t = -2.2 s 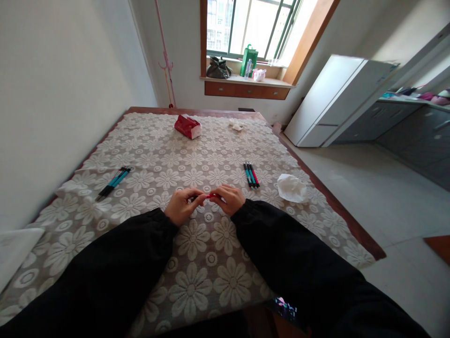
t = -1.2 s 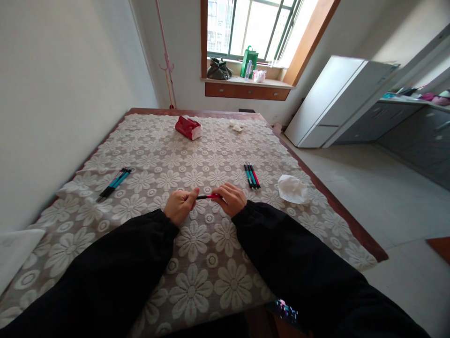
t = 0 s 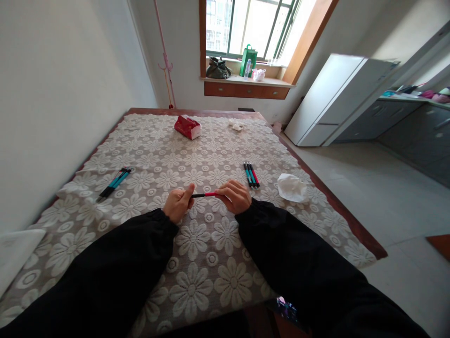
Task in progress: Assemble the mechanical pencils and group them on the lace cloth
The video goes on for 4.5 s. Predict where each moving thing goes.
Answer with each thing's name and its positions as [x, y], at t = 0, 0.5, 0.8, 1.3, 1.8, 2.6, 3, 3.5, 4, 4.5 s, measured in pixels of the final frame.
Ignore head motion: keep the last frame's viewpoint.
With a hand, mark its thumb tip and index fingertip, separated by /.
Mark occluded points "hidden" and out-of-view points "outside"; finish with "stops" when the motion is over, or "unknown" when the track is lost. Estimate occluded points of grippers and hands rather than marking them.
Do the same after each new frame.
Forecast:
left hand: [194, 186]/[191, 207] [195, 186]/[187, 209] [199, 191]/[199, 198] [196, 187]/[195, 208] [202, 195]/[203, 192] [201, 190]/[199, 203] [202, 194]/[202, 199] [203, 196]/[202, 198] [203, 195]/[203, 200] [207, 201]/[208, 198]

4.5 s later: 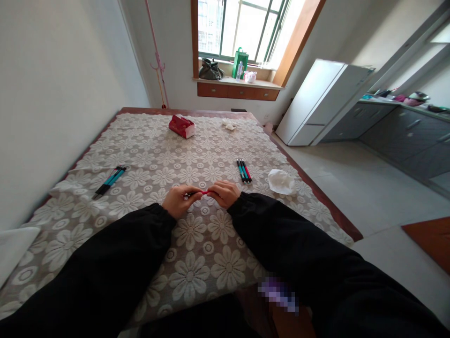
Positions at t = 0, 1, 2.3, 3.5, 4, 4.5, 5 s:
red mechanical pencil with black grip: [204, 193] [208, 191] [207, 184] [207, 185] [206, 185] [209, 188] [239, 172]
left hand: [203, 194]/[204, 193] [198, 191]/[196, 200] [198, 189]/[196, 195] [197, 188]/[196, 195] [195, 185]/[196, 195] [194, 184]/[192, 187] [159, 171]/[158, 171]
right hand: [206, 194]/[208, 193] [211, 193]/[212, 193] [216, 182]/[215, 181] [216, 182]/[216, 183] [216, 183]/[216, 182] [214, 191]/[220, 190] [238, 176]/[242, 180]

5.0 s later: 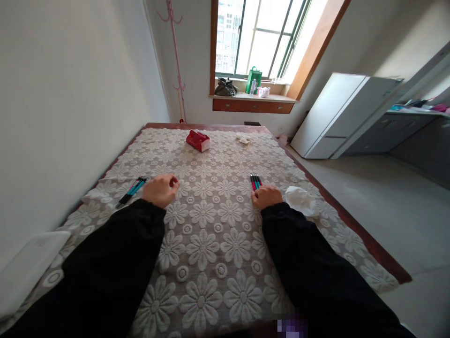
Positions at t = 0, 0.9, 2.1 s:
teal mechanical pencil with black grip: [134, 192] [146, 179] [220, 208]
left hand: [177, 184]/[176, 183] [149, 181]/[147, 181] [210, 206]/[207, 213]
right hand: [253, 192]/[257, 197] [245, 193]/[254, 202] [232, 207]/[235, 212]

